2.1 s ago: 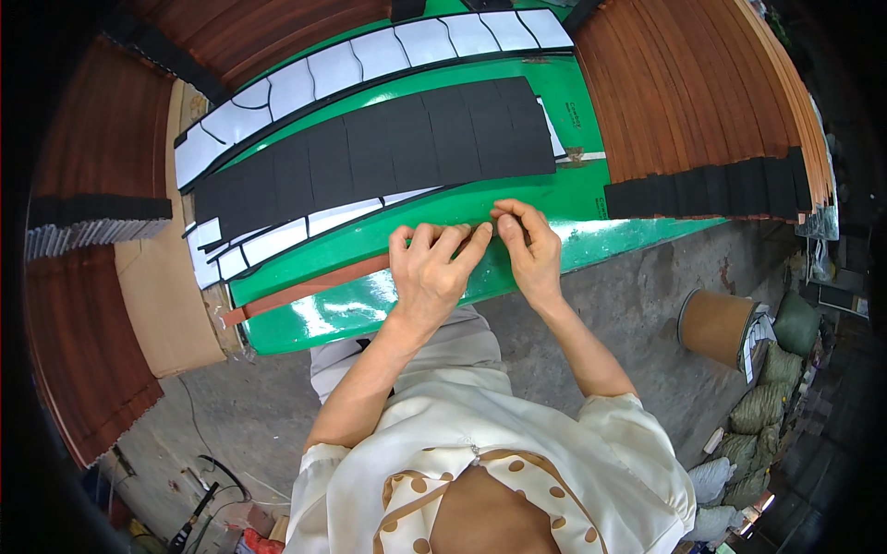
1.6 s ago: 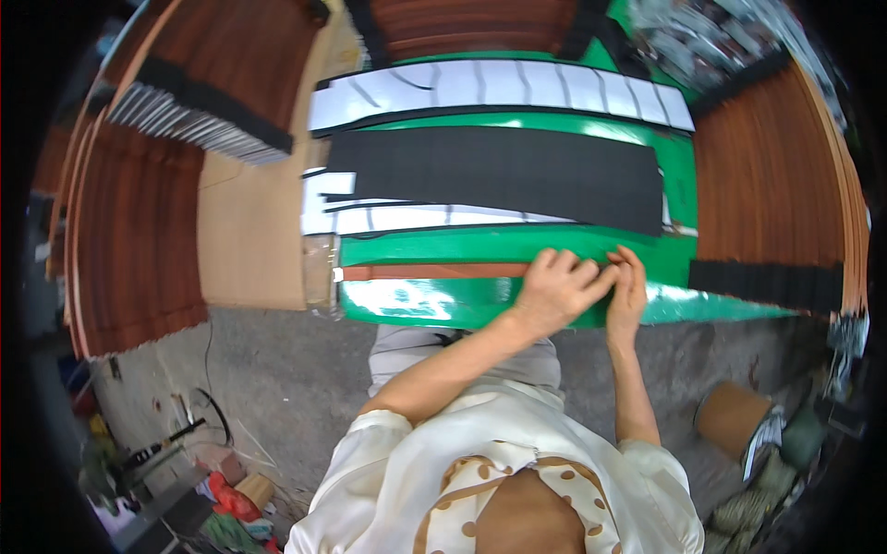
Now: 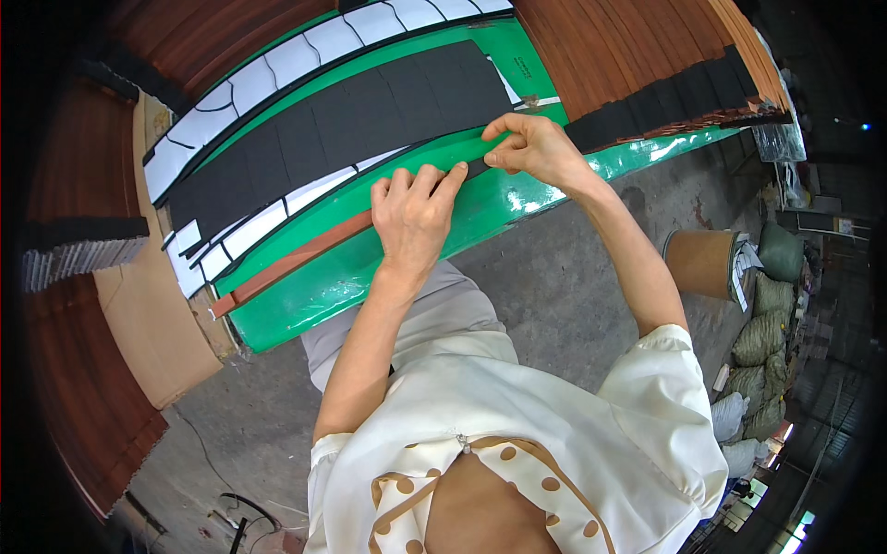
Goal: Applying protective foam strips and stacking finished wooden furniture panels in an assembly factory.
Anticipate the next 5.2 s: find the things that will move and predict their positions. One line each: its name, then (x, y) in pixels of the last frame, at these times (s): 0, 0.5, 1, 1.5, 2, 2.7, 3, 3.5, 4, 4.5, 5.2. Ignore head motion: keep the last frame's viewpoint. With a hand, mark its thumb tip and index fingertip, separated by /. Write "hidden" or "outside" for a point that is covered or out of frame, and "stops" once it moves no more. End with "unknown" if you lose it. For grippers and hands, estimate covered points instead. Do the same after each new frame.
reddish-brown wooden panel: (346, 230) (347, 229) (347, 229) (344, 228) (345, 231) (354, 236) (336, 229) (329, 216) stops
small black foam strip: hidden hidden hidden hidden hidden hidden hidden (149, 157) (159, 152) (153, 153) (157, 133)
left hand: (448, 184)/(459, 168) (448, 185)/(459, 169) (449, 186)/(459, 168) (448, 187)/(460, 168) (446, 190)/(462, 169) (371, 279)/(378, 258) (240, 314)/(225, 299) (195, 181)/(179, 171) (209, 178)/(190, 171) (204, 173)/(189, 169) (201, 176)/(187, 169)
right hand: (487, 157)/(489, 148) (493, 177)/(481, 152) (492, 171)/(489, 156) (492, 171)/(483, 151) (469, 151)/(469, 129) (453, 149)/(449, 130) (445, 134)/(451, 98) (177, 151)/(171, 147) (176, 145)/(176, 143) (160, 149)/(163, 146) (165, 137)/(173, 134)

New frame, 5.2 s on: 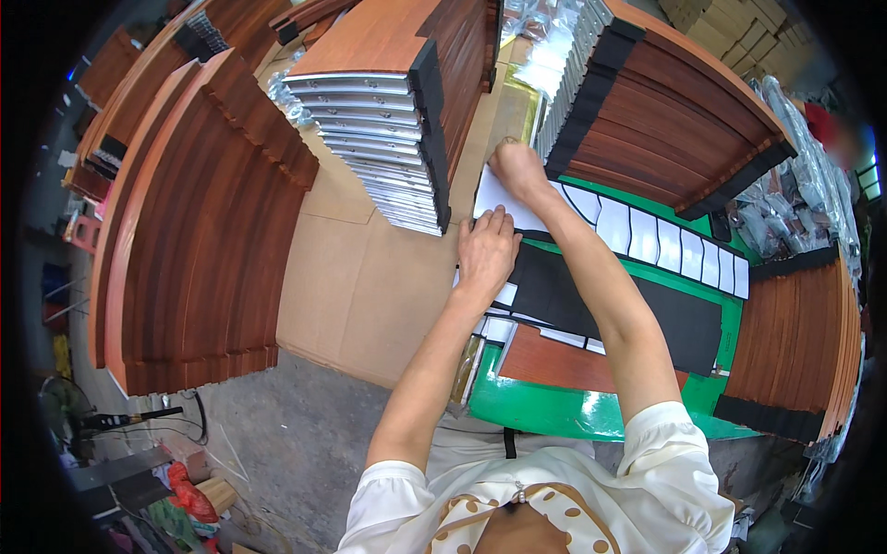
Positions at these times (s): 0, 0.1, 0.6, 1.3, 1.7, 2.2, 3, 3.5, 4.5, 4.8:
reddish-brown wooden panel: (593, 370) (593, 370) (593, 370) (593, 370) (593, 370) (600, 376) (616, 405) stops
small black foam strip: hidden hidden hidden hidden hidden (681, 382) (689, 398) stops
small black foam strip: (500, 153) (502, 151) (541, 254) (567, 431) (658, 403) (709, 389) (545, 401) stops
left hand: (514, 237)/(507, 217) (514, 237)/(507, 218) (530, 262)/(524, 237) (551, 432)/(553, 412) (523, 390)/(517, 358) (508, 357)/(495, 326) (530, 402)/(524, 382) (531, 402)/(527, 383) (533, 403)/(528, 385) (526, 398)/(531, 386)
right hand: (495, 159)/(498, 162) (505, 144)/(509, 153) (557, 245)/(556, 244) (576, 435)/(571, 418) (649, 404)/(651, 392) (703, 390)/(700, 380) (550, 407)/(553, 395) (549, 406)/(551, 393) (549, 405)/(550, 393) (554, 405)/(558, 386)

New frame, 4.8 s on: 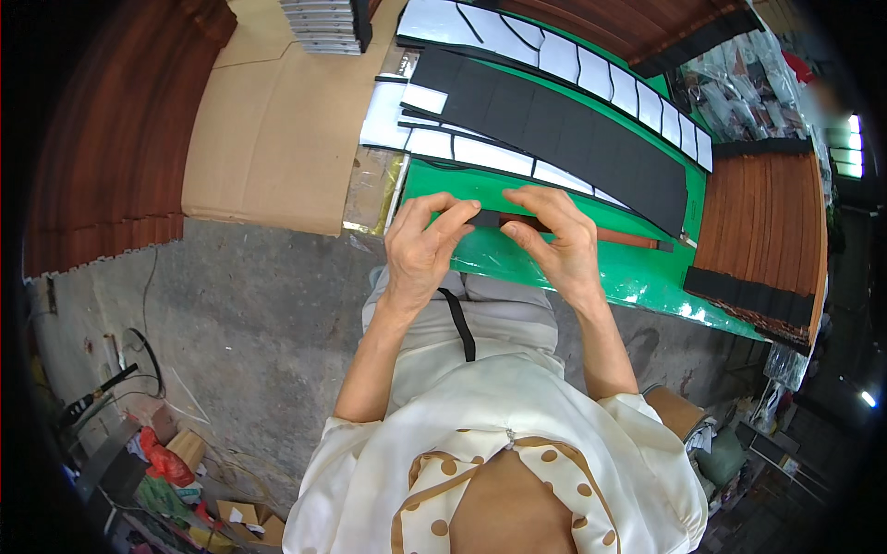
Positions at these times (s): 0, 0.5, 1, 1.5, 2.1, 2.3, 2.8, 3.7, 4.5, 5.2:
reddish-brown wooden panel: (582, 234) (581, 235) (552, 246) stops
small black foam strip: (665, 247) (667, 248) (655, 270) (649, 277) (643, 285) stops
small black foam strip: (485, 219) (473, 221) (461, 263) (464, 249) stops
white backing sheet with black foam outlines: (582, 66) (582, 66) (582, 66) (582, 66) (594, 84) (598, 74) (620, 61) (584, 42) (601, 99) (569, 70)
long black foam sheet: hidden hidden hidden hidden hidden (588, 95) (602, 81) (676, 70) (758, 125) (741, 129)
left hand: (466, 226)/(471, 201) (467, 225)/(462, 212) (452, 265)/(450, 241) (474, 172)/(485, 156) (530, 79)/(535, 66) (544, 57)/(538, 51) (563, 19)/(567, 15) (525, 23)/(557, 27) (532, 78)/(561, 81) (551, 77)/(567, 69)
right hand: (502, 229)/(506, 200) (485, 234)/(492, 223) (553, 266)/(561, 242) (624, 200)/(627, 190) (648, 142)/(650, 125) (654, 132)/(653, 123) (630, 111)/(630, 99) (752, 114)/(764, 95) (856, 203)/(861, 197) (826, 169)/(826, 157)

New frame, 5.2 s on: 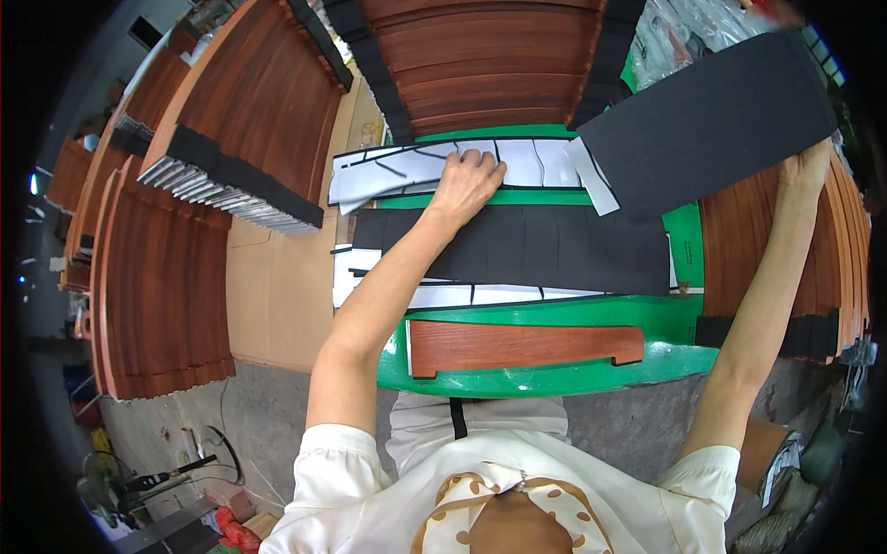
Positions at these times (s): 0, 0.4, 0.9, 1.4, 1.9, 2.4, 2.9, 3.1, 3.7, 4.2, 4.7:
white backing sheet with black foam outlines: (506, 162) (508, 164) (500, 137) stops
long black foam sheet: (714, 122) (697, 92) (542, 84) (474, 194) (527, 154) (511, 168) (502, 167) (509, 166) (514, 162) stops
left hand: (486, 181)/(500, 164) (487, 193)/(494, 165) (457, 191)/(533, 174) (383, 202)/(369, 177) (396, 180)/(391, 169) (377, 194)/(381, 190) (336, 204)/(344, 199) (334, 202)/(340, 197) (425, 380)/(431, 350) (371, 353)/(377, 336) (116, 312)/(108, 324)
right hand: (812, 111)/(806, 95) (795, 76)/(793, 55) (595, 103)/(564, 70) (549, 240)/(528, 218) (622, 178)/(604, 150) (610, 183)/(588, 157) (547, 162)/(521, 144) (433, 183)/(410, 171) (508, 359)/(496, 330) (515, 359)/(502, 336) (512, 349)/(499, 344)

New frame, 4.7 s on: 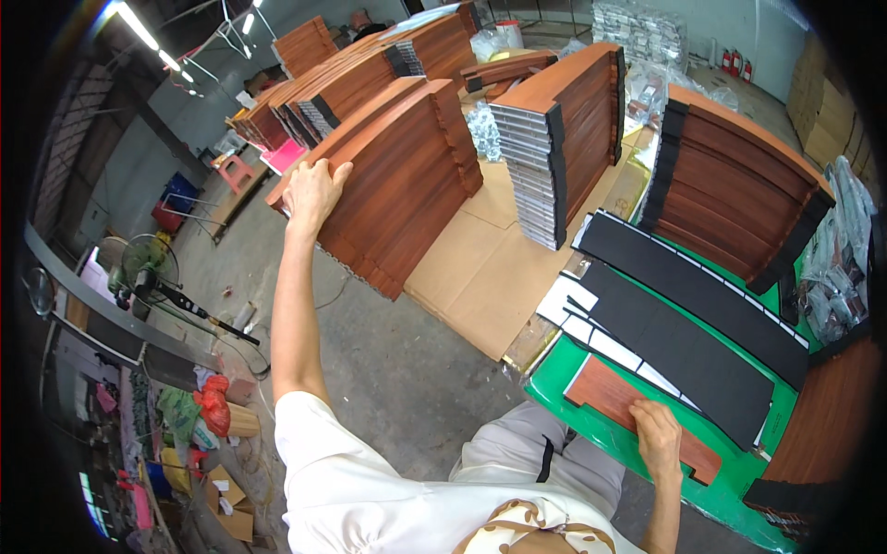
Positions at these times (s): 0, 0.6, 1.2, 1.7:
reddish-brown wooden panel: (346, 132) (376, 69) (636, 426) (655, 410)
left hand: (347, 167)/(324, 168) (358, 179)/(336, 171) (602, 398)/(601, 398) (577, 383)/(587, 364)
right hand: (640, 421)/(638, 410) (637, 430)/(633, 420) (649, 440)/(651, 422) (666, 428)/(670, 412)

